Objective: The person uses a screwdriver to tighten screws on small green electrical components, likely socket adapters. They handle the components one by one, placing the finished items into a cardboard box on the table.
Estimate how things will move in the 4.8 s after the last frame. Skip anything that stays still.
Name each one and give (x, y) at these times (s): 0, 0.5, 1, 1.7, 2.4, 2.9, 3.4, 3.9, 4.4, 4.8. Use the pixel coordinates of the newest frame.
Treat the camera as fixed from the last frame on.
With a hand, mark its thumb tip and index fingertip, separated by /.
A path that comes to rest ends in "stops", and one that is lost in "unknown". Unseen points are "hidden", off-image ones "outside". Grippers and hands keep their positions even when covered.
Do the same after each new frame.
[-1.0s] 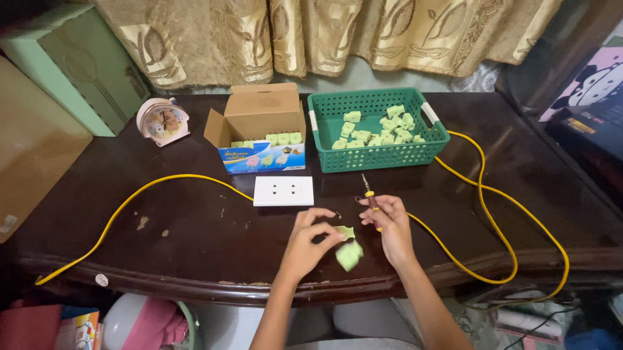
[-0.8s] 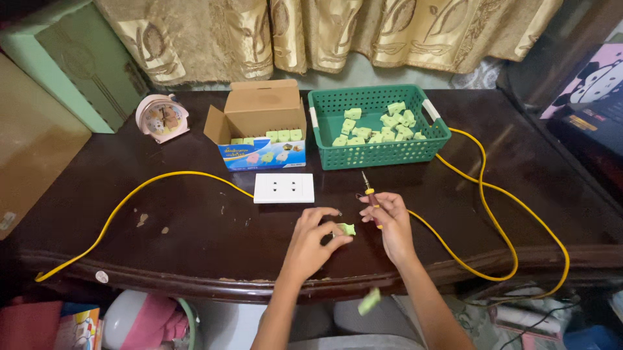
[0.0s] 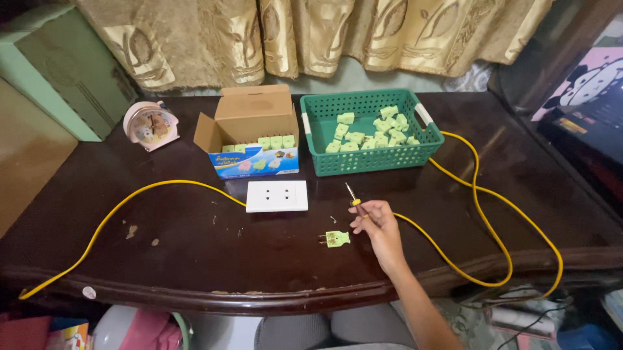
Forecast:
small screwdriver with red and yellow handle: (358, 205) (359, 205) (359, 204) (358, 205) (349, 214) stops
green plug cover half: (345, 285) (335, 272) (344, 255) (335, 243) stops
metal plug prong with screw: (325, 235) (325, 235) (324, 232) (323, 228) (323, 197) (327, 201) stops
right hand: (360, 218)/(364, 209) (362, 218)/(366, 208) (360, 218)/(364, 208) (358, 210)/(353, 204) (345, 217)/(342, 210) (343, 218)/(342, 210) stops

